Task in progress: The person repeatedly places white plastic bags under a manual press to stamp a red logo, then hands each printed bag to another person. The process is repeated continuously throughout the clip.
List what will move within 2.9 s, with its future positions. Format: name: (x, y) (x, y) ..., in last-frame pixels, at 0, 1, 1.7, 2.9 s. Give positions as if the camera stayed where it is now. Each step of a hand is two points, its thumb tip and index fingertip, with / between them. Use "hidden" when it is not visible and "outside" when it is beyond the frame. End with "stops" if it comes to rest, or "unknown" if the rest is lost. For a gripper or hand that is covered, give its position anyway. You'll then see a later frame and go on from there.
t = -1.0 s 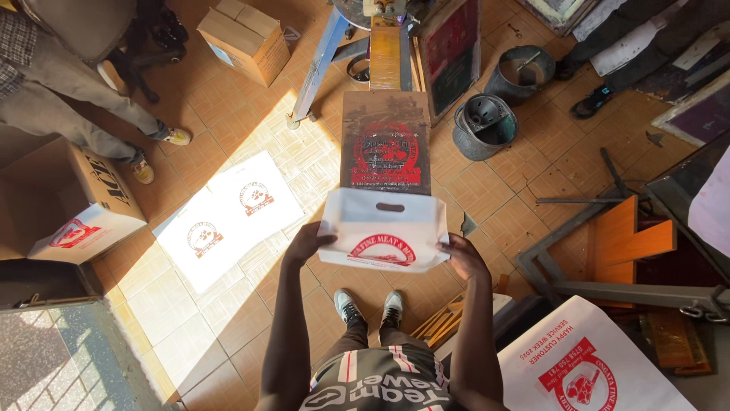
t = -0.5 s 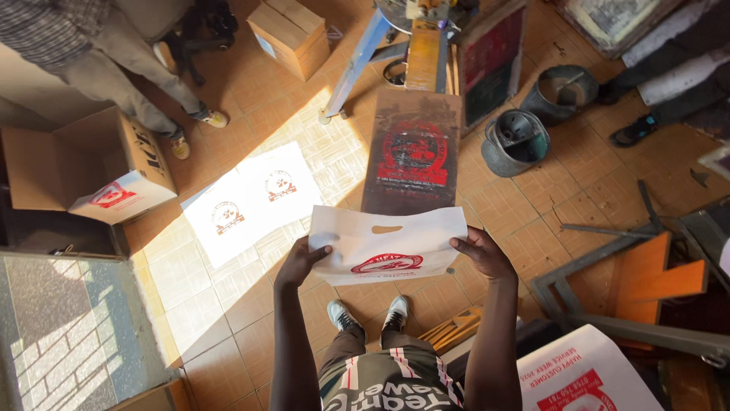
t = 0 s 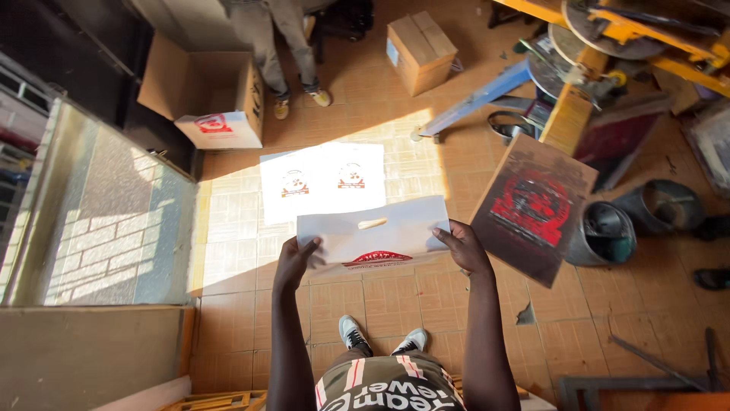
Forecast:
white bag with red logo: (373, 237) (239, 250) (184, 282) (126, 245)
left hand: (322, 238)/(320, 244) (174, 310)/(187, 306) (115, 343)/(129, 340) (92, 325)/(94, 325)
right hand: (431, 231)/(426, 230) (273, 191)/(280, 199) (196, 210)/(198, 217) (170, 184)/(172, 181)

